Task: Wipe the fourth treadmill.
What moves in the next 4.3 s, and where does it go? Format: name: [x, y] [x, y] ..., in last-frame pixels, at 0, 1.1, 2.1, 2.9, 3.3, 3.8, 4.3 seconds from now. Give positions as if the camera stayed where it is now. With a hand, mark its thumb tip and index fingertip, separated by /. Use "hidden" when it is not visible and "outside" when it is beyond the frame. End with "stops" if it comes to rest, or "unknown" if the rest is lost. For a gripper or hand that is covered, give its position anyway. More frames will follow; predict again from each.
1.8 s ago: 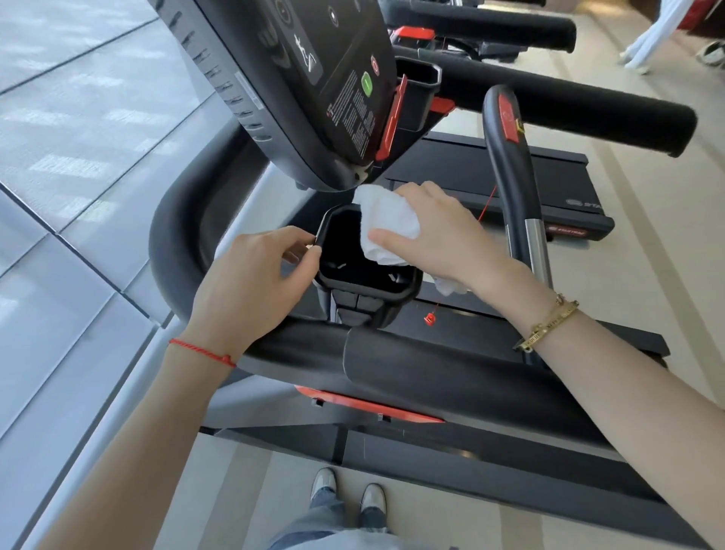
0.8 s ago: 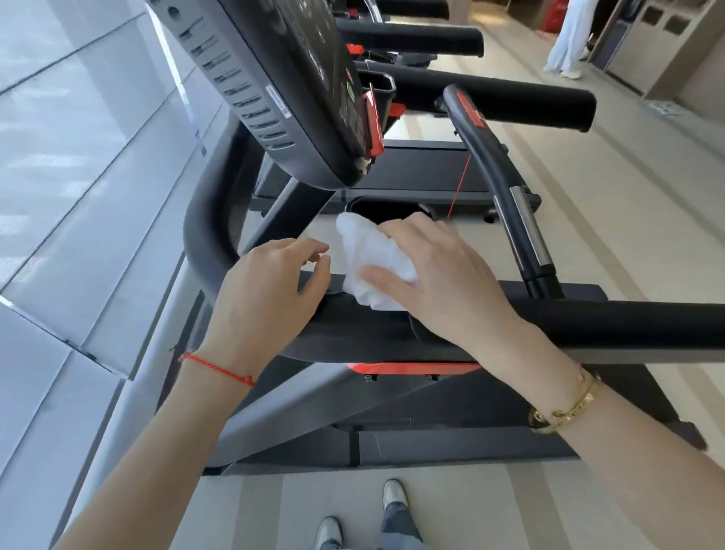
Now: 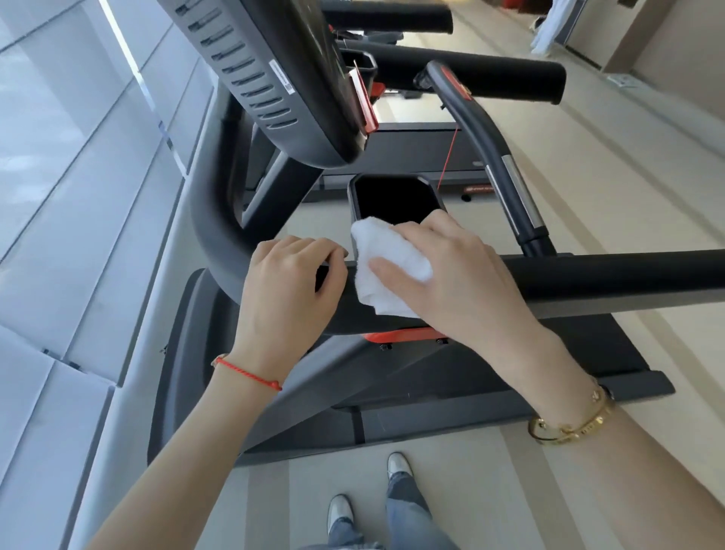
white towel: [387, 263] [548, 269] [628, 268] [706, 259] outside outside outside
left hand: [326, 253]/[334, 270] [505, 261]/[503, 275] [559, 251]/[544, 270] [668, 244]/[654, 253] [714, 236]/[692, 253] outside/[709, 269] [724, 242]/[711, 275]
right hand: [377, 259]/[388, 233] [546, 266]/[539, 244] [634, 251]/[629, 241] [715, 236]/[704, 234] outside outside outside

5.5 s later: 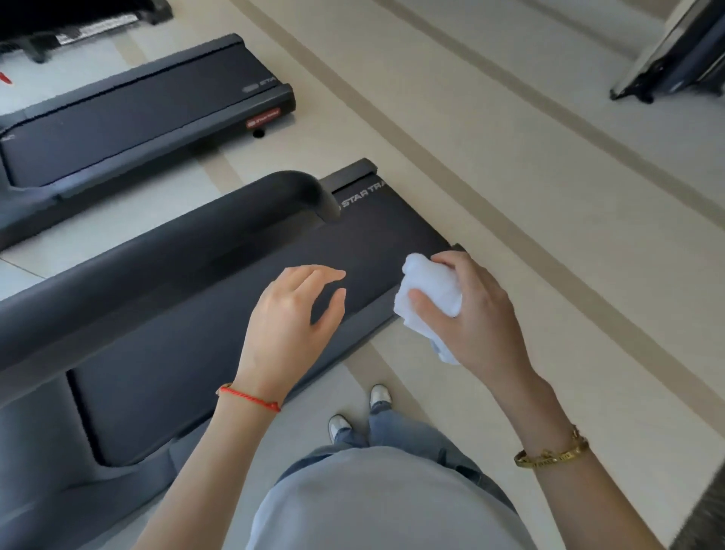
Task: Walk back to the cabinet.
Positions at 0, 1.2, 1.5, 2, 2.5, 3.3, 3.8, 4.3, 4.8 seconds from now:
white towel: [429, 297] [703, 230] [713, 160] [709, 62] outside outside outside outside outside
left hand: [337, 291]/[339, 278] [600, 183]/[601, 181] [624, 122]/[624, 122] [633, 43]/[634, 44] outside outside outside outside outside
right hand: [414, 295]/[433, 267] [697, 218]/[709, 214] [706, 152]/[719, 148] [704, 55]/[714, 54] outside outside outside outside outside

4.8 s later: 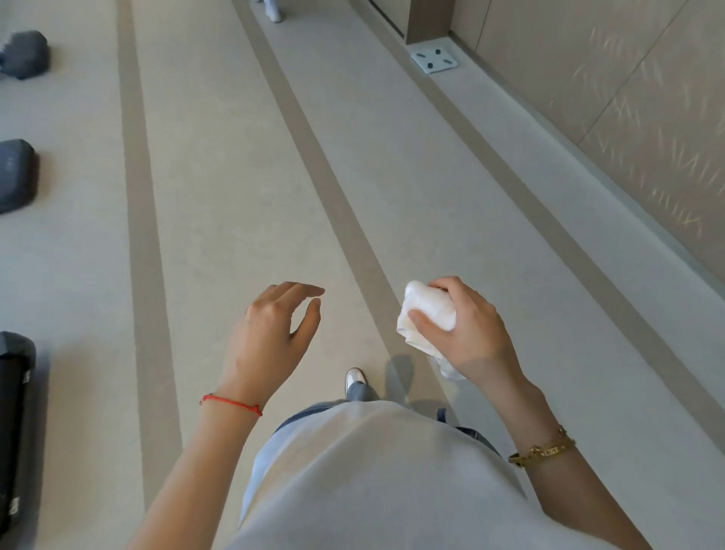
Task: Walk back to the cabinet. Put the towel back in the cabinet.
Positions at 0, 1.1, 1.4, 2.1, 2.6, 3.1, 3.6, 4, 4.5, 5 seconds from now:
white towel: [427, 318] [363, 10] outside outside outside outside outside outside outside outside
left hand: [312, 303]/[318, 296] [302, 5]/[306, 6] outside outside outside outside outside outside outside outside
right hand: [414, 311]/[430, 292] [355, 3]/[365, 5] outside outside outside outside outside outside outside outside

